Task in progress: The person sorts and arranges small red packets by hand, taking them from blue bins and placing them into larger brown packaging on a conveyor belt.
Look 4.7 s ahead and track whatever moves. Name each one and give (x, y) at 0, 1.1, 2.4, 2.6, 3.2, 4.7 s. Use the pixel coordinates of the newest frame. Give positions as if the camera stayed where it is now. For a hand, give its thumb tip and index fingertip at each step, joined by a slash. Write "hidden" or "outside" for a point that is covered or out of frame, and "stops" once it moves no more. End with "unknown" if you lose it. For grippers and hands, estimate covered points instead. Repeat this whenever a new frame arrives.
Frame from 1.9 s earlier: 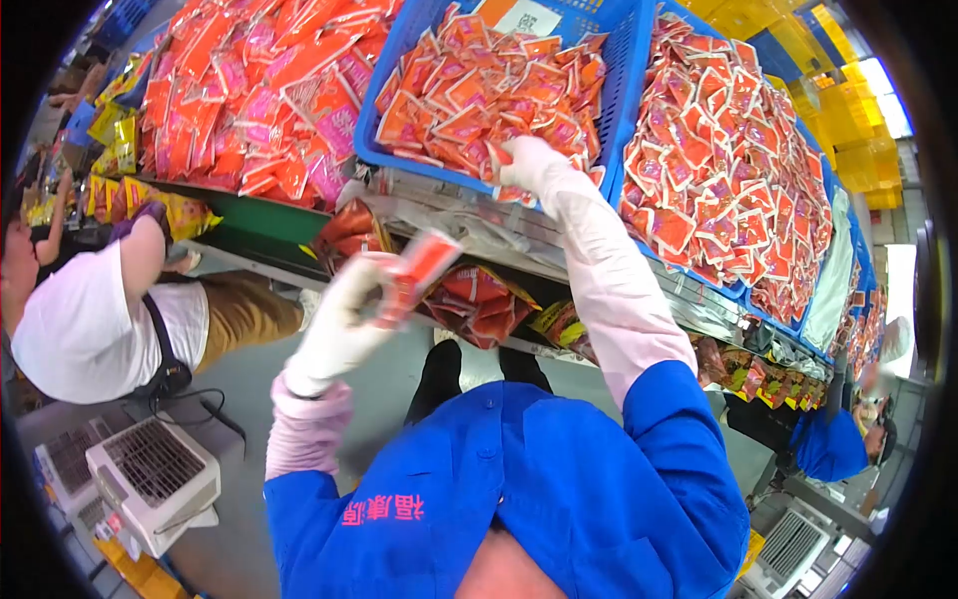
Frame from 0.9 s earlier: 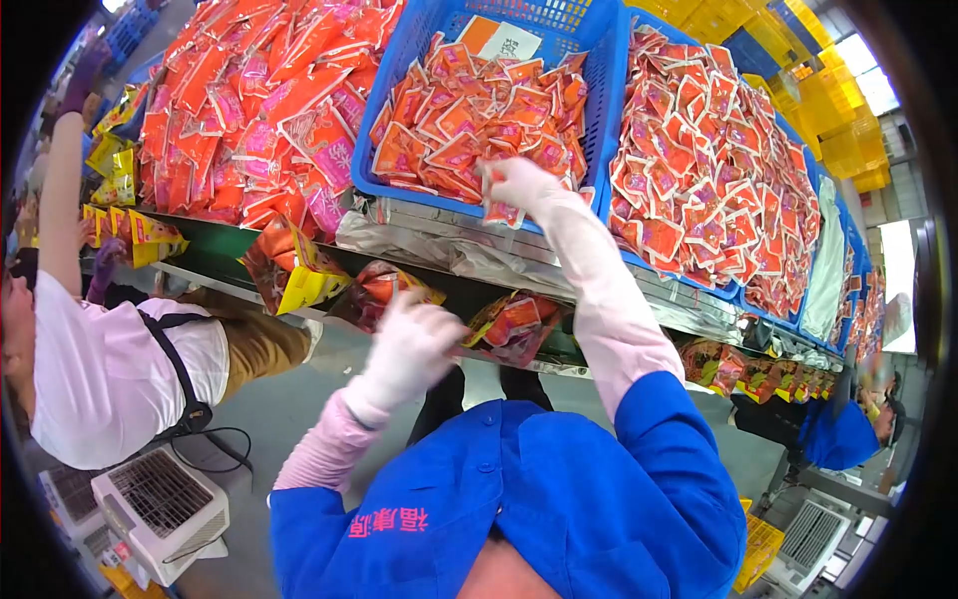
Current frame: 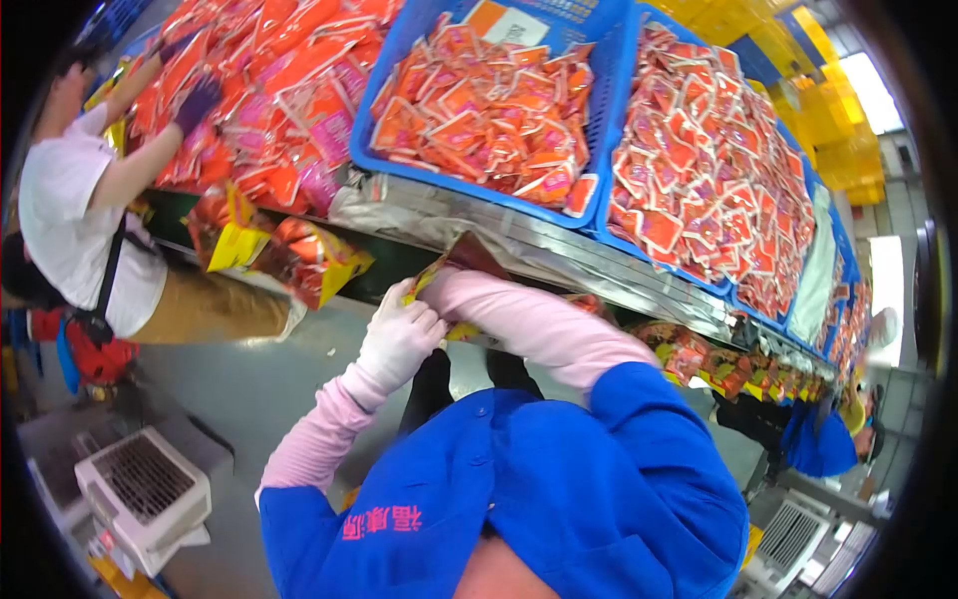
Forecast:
brown and yellow snack bag: (457, 277) (372, 256) hidden hidden hidden hidden
left hand: (431, 333)/(433, 330) (502, 244)/(509, 238) (541, 195)/(537, 178) (533, 182)/(535, 172) (437, 342)/(428, 313) (432, 338)/(436, 328)
right hand: (422, 314)/(425, 317) (627, 217)/(619, 195) (624, 227)/(641, 220) (619, 220)/(628, 208) (459, 328)/(446, 305) (629, 210)/(630, 220)

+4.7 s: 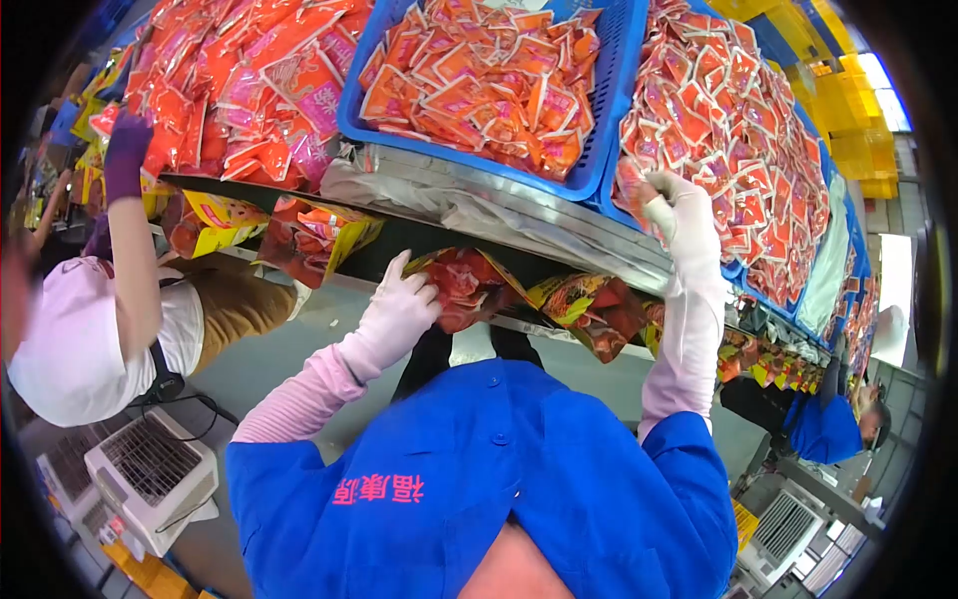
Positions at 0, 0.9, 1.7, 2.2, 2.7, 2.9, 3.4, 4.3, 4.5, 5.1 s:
red packet with white border: hidden hidden hidden hidden (594, 228) (468, 303) hidden hidden hidden hidden
small red packet: hidden hidden hidden hidden hidden hidden hidden (484, 141) (483, 297) hidden
left hand: (424, 316)/(428, 305) (468, 132)/(451, 123) (437, 314)/(437, 309) (461, 131)/(438, 125) (486, 302)/(488, 294) (452, 316)/(456, 293) (413, 300)/(411, 302) (467, 135)/(472, 126) (450, 278)/(472, 273) (407, 287)/(402, 282)
right hand: (635, 186)/(636, 197) (628, 185)/(638, 182) (424, 288)/(426, 287) (639, 167)/(645, 166) (617, 215)/(608, 222) (492, 286)/(487, 276) (422, 286)/(423, 281) (631, 205)/(661, 200) (648, 205)/(656, 203) (409, 290)/(408, 284)

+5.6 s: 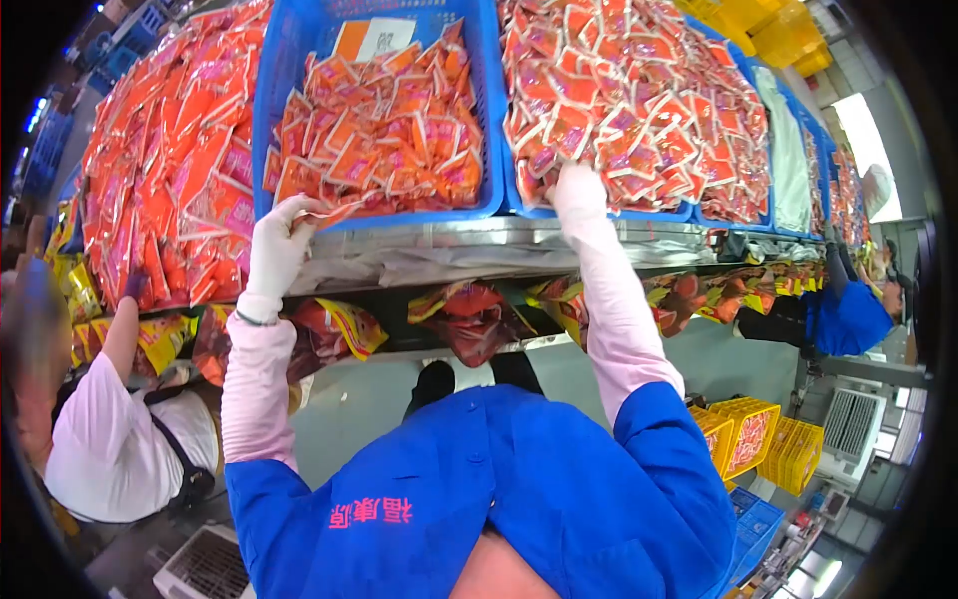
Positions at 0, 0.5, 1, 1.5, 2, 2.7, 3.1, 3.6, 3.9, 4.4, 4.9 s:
left hand: (315, 220)/(319, 215) (398, 364)/(396, 348) (374, 259)/(367, 257) (374, 211)/(387, 199) (400, 368)/(399, 365) (455, 174)/(452, 169) (424, 365)/(414, 339) (386, 354)/(379, 348) (433, 144)/(415, 115) (380, 304)/(381, 301) (382, 373)/(377, 369)
right hand: (550, 188)/(566, 170) (445, 316)/(430, 309) (459, 251)/(457, 235) (570, 172)/(572, 154) (409, 345)/(409, 344) (550, 189)/(561, 167) (438, 339)/(434, 327) (402, 319)/(399, 317) (557, 142)/(577, 116) (506, 218)/(497, 191) (384, 345)/(389, 343)

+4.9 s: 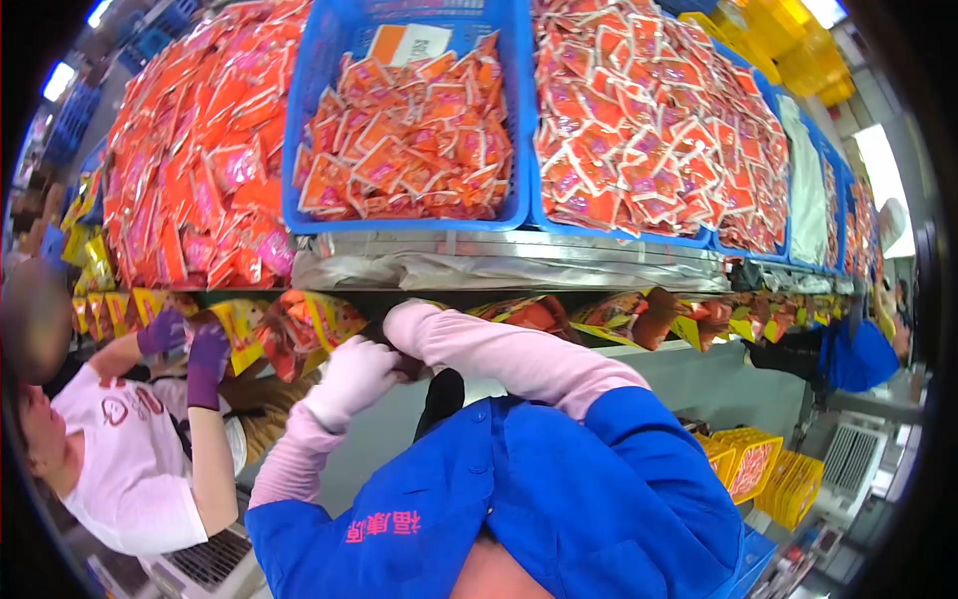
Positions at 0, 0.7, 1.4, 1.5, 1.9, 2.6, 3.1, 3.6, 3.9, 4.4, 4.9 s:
brown and yellow snack bag: hidden (477, 336) (422, 316) (420, 312) (373, 341) (373, 341) hidden hidden hidden hidden hidden
left hand: (395, 374)/(391, 369) (380, 255)/(389, 236) (399, 370)/(399, 371) (401, 376)/(398, 376) (336, 193)/(323, 183) (415, 374)/(408, 355) (447, 180)/(437, 168) (418, 214)/(429, 208) (417, 371)/(404, 339) (388, 349)/(383, 348) (366, 179)/(366, 175)
right hand: (399, 347)/(404, 345) (558, 187)/(567, 166) (407, 359)/(412, 353) (393, 355)/(393, 348) (571, 189)/(578, 171) (435, 347)/(433, 340) (547, 209)/(549, 193) (563, 173)/(577, 151) (551, 178)/(550, 166) (383, 345)/(378, 336) (577, 170)/(601, 154)

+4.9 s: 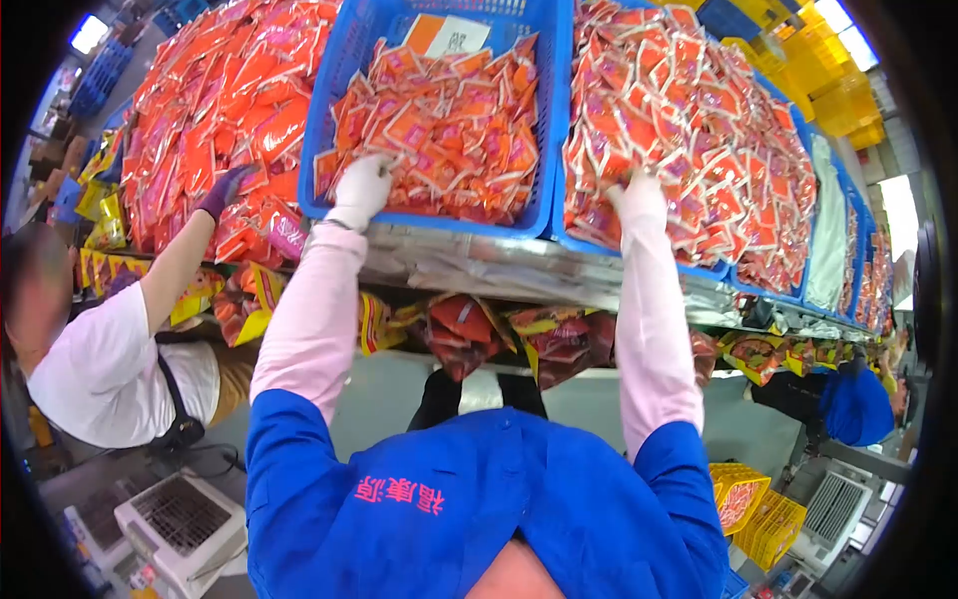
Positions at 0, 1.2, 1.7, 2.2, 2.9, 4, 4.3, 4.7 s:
small red packet: hidden hidden hidden hidden hidden hidden (415, 188) (524, 374)
left hand: (387, 169)/(387, 166) (429, 170)/(421, 164) (408, 354)/(389, 340) (380, 249)/(374, 244) (446, 345)/(448, 330) (449, 196)/(445, 188) (406, 192)/(398, 189) (505, 381)/(508, 367)
right hand: (603, 186)/(630, 173) (596, 213)/(609, 180) (413, 327)/(401, 312) (457, 286)/(451, 274) (582, 224)/(569, 215) (608, 210)/(608, 211) (631, 203)/(632, 203) (603, 247)/(604, 231)

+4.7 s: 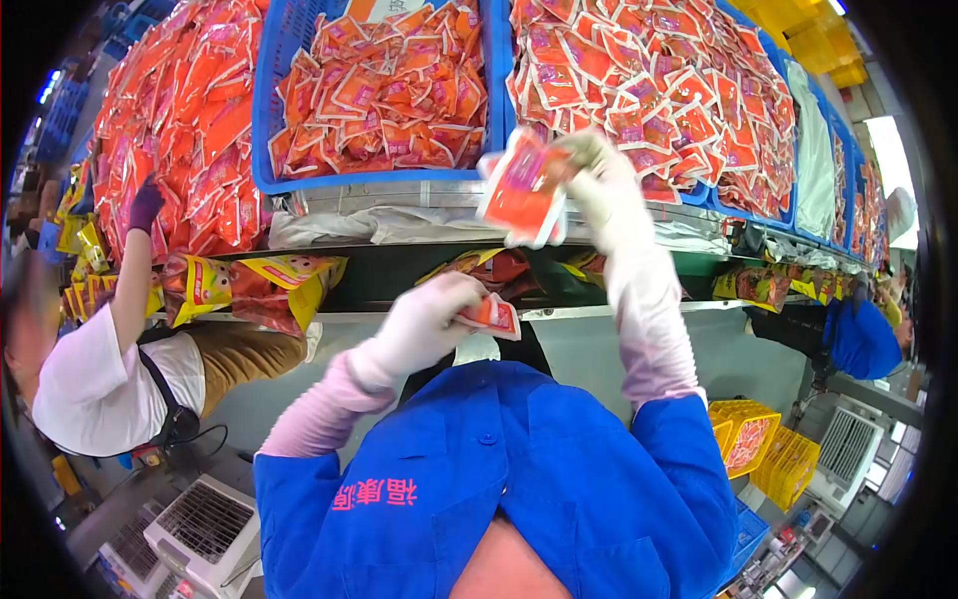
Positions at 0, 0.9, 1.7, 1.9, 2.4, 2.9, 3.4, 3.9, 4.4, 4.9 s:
red packet with white border: (524, 187) (517, 223) (509, 276) hidden hidden hidden hidden hidden hidden hidden
small red packet: hidden hidden hidden hidden (412, 269) (488, 215) hidden hidden hidden hidden
left hand: (470, 324)/(470, 309) (413, 162)/(398, 157) (463, 274)/(462, 266) (448, 273)/(447, 266) (403, 275)/(409, 255) (455, 223)/(463, 163) (602, 313)/(613, 290) (538, 301)/(534, 301) (452, 97)/(441, 79) (596, 176)/(594, 166)
right hand: (549, 167)/(549, 151) (535, 221)/(518, 200) (533, 281)/(521, 266) (473, 298)/(468, 288) (433, 279)/(433, 268) (577, 118)/(582, 108) (669, 279)/(674, 264) (536, 277)/(539, 270) (558, 147)/(564, 128) (612, 196)/(606, 154)

